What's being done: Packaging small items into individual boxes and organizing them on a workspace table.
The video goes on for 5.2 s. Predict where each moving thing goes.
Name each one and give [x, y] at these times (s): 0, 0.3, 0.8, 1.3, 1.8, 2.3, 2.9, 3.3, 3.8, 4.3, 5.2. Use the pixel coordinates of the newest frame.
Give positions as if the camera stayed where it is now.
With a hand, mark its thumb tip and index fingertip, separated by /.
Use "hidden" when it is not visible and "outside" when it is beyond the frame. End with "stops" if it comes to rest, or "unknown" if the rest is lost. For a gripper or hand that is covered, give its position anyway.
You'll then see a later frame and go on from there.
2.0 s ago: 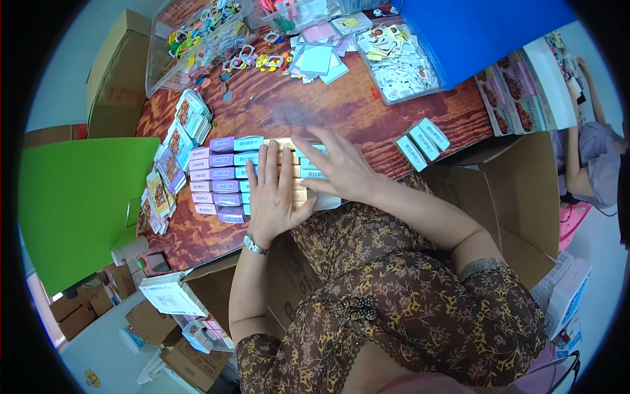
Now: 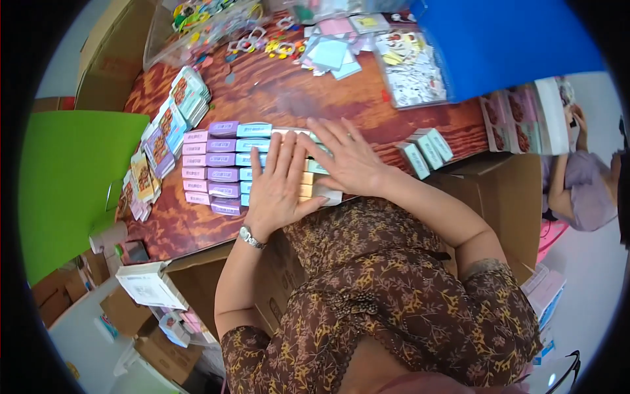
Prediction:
pair of small mint-green boxes: [421, 156] [421, 156] [421, 156] [416, 156] [371, 185] [345, 189] [335, 190] [327, 191] [321, 187] [325, 201] [325, 201]
small mint-green box: [439, 144] [439, 144] [439, 144] [439, 144] [439, 144] [439, 144] [439, 144] [439, 144] [439, 144] [442, 127] [354, 172]
left hand: [326, 196]/[305, 142] [324, 180]/[307, 131] [325, 177]/[309, 130] [324, 175]/[308, 131] [322, 172]/[310, 130] [322, 170]/[310, 130] [323, 175]/[312, 131] [311, 163]/[307, 128] [307, 158]/[303, 129] [307, 176]/[305, 154] [338, 202]/[326, 180]
right hand: [331, 172]/[311, 132] [402, 174]/[414, 133] [412, 166]/[443, 126] [413, 169]/[415, 138] [384, 196]/[382, 156] [358, 196]/[359, 174] [354, 194]/[337, 180] [346, 191]/[311, 172] [333, 192]/[296, 174] [446, 132]/[468, 102] [375, 175]/[385, 148]

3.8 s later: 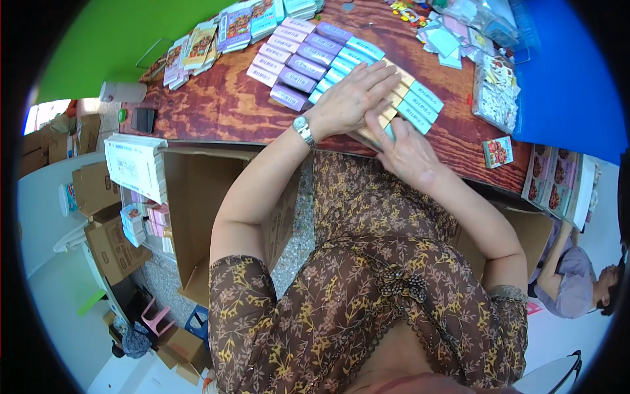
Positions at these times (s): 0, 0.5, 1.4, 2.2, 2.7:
pair of small mint-green boxes: [390, 135] [399, 145] stops
small mint-green box: [498, 152] [492, 150] [430, 136] [416, 126] [397, 126]
left hand: [389, 104]/[402, 77] [381, 119]/[392, 98] [396, 158]/[396, 132] [397, 157]/[400, 118] [385, 145]/[402, 96]
right hand: [388, 151]/[371, 112] [494, 157]/[520, 144] [438, 152]/[463, 130] [425, 144]/[431, 121] [386, 158]/[398, 111]

